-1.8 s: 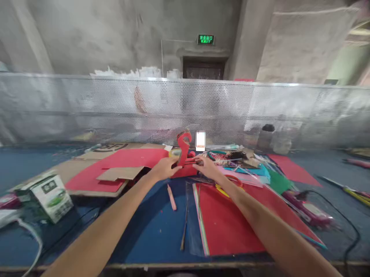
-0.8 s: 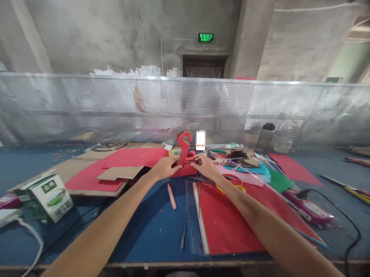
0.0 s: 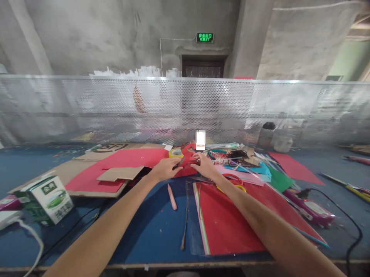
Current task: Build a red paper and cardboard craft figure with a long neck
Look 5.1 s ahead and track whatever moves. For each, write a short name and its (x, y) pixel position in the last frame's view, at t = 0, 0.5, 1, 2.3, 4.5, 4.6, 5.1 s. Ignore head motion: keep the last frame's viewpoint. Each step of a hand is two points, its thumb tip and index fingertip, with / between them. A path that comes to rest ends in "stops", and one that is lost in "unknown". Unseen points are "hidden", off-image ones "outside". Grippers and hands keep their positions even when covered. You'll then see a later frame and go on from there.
red long-necked craft figure: (186, 160) (183, 152) (190, 156) (180, 160) (147, 135) (147, 135) (129, 128)
brown cardboard strip: (120, 174) (120, 174) (120, 174) (120, 174) hidden (117, 175) (150, 158)
left hand: (182, 167)/(182, 165) (180, 160)/(181, 156) (186, 167)/(188, 159) (182, 163)/(184, 157) (155, 141)/(155, 139) (155, 140)/(154, 138) (142, 130)/(141, 130)
right hand: (192, 165)/(193, 158) (197, 158)/(196, 155) (187, 161)/(187, 163) (189, 170)/(186, 159) unknown

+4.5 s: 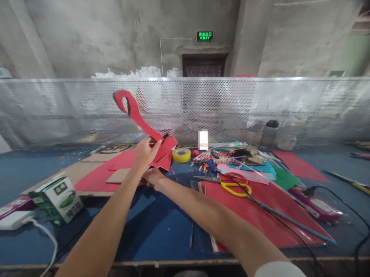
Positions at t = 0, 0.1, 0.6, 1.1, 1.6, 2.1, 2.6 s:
red long-necked craft figure: (152, 135) (152, 135) (135, 130) (135, 131) (159, 139) (176, 152) (180, 155)
brown cardboard strip: hidden (123, 175) (155, 158) (161, 151) (205, 151) (212, 130) (225, 139)
large red paper sheet: (106, 172) (106, 172) (115, 169) (114, 170) (104, 171) stops
left hand: (160, 141)/(159, 139) (160, 141)/(159, 138) (147, 131)/(146, 131) (146, 131)/(144, 131) (168, 145)/(168, 143) (180, 161)/(181, 159) (183, 163)/(186, 160)

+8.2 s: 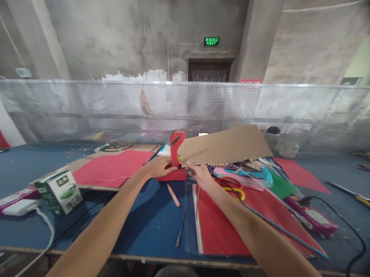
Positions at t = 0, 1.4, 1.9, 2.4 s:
brown cardboard strip: (224, 146) (216, 148) (213, 155) (214, 154)

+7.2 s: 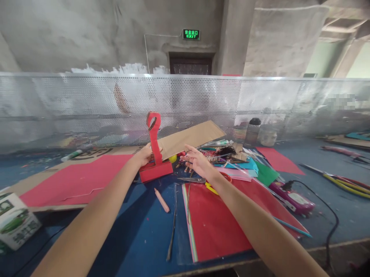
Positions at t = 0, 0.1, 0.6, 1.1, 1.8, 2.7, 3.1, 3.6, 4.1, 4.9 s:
red long-necked craft figure: (157, 155) (156, 155) (161, 193) (161, 193) hidden (158, 155) stops
brown cardboard strip: (190, 138) (190, 140) (205, 131) (208, 140) (209, 138) (198, 148) (196, 152) (197, 153) stops
left hand: (164, 150)/(161, 144) (165, 150)/(162, 145) (165, 152)/(165, 146) (163, 172)/(169, 165) unknown
right hand: (187, 155)/(185, 146) (187, 155)/(184, 148) (192, 149)/(192, 146) (195, 150)/(196, 147) (196, 150)/(197, 146) (186, 159)/(188, 157) (185, 160)/(187, 158) (192, 162)/(188, 159) (197, 171)/(202, 169) (199, 170)/(199, 167)

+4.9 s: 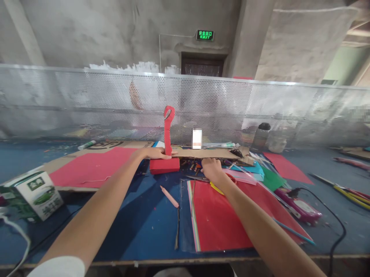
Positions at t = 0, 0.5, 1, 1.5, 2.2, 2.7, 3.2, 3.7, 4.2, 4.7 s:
right hand: (204, 169)/(204, 166) (202, 169)/(205, 166) (201, 168)/(204, 165) (196, 168)/(200, 165) (190, 168)/(187, 169) (196, 170)/(191, 167) (196, 168)/(193, 163) (189, 168)/(184, 164) (189, 166)/(184, 161) (186, 167)/(181, 156)

